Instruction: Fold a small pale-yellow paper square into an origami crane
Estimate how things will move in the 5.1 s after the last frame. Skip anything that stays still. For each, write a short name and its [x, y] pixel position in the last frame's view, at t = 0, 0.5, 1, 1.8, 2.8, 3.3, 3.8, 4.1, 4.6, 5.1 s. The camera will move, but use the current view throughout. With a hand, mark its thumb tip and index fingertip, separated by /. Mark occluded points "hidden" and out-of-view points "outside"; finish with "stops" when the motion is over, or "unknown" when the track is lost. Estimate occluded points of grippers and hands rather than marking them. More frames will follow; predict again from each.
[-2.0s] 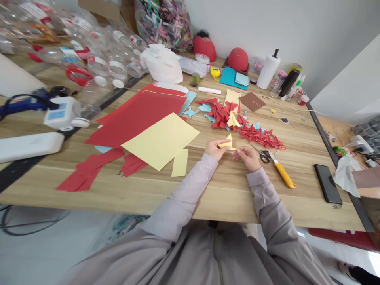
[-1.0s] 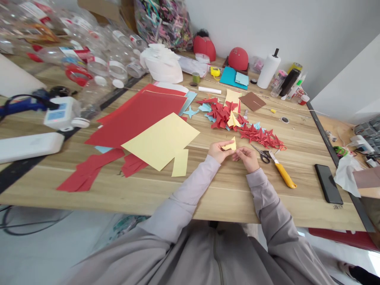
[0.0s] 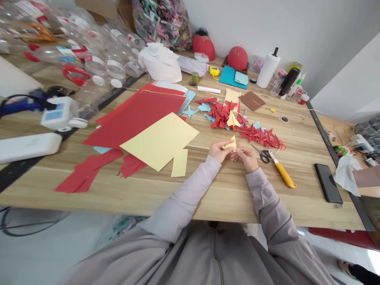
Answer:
right hand: [236, 150]/[234, 153] [236, 149]/[236, 152] [239, 147]/[236, 152] [239, 149]/[239, 148] [240, 149]/[241, 148] [240, 150]/[239, 148] [243, 148]/[241, 146] [239, 149]/[237, 149] stops

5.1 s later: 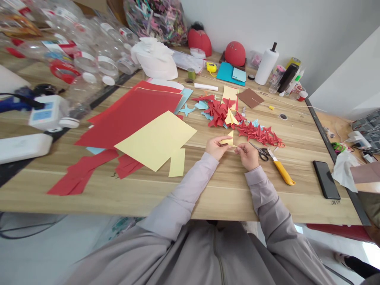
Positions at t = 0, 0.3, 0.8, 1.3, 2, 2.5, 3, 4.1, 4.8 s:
pale-yellow folded origami paper: [229, 141] [229, 141] [229, 141] [231, 143] [233, 144] [239, 141] [240, 144] [239, 147] [239, 149]
left hand: [234, 146]/[232, 138] [234, 146]/[232, 137] [234, 147]/[232, 138] [235, 149]/[233, 139] [237, 150]/[236, 139] [226, 133]/[232, 134] [239, 153]/[235, 148] [236, 145]/[236, 146] [238, 152]/[238, 145]

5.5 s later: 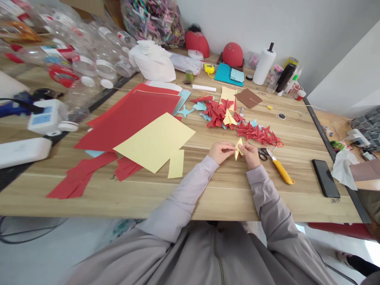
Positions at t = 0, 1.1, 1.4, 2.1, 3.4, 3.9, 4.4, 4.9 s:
left hand: [236, 152]/[237, 150] [234, 149]/[228, 146] [234, 146]/[229, 145] [235, 147]/[232, 145] [237, 152]/[235, 147] [232, 143]/[235, 142] [235, 145]/[234, 145] [237, 150]/[237, 141]
right hand: [238, 145]/[239, 151] [233, 150]/[234, 151] [233, 151]/[234, 151] [236, 148]/[234, 152] [236, 149]/[235, 152] [239, 146]/[239, 150] [236, 148]/[237, 151] [235, 149]/[237, 151]

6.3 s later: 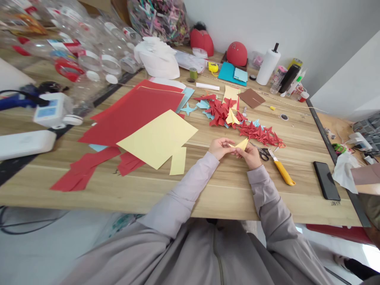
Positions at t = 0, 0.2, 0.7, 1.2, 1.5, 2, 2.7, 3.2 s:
left hand: [238, 150]/[235, 144] [237, 146]/[234, 145] [236, 144]/[235, 140] [237, 147]/[234, 142] [237, 147]/[235, 142] [237, 147]/[234, 145] [237, 145]/[233, 147] [234, 139]/[230, 147]

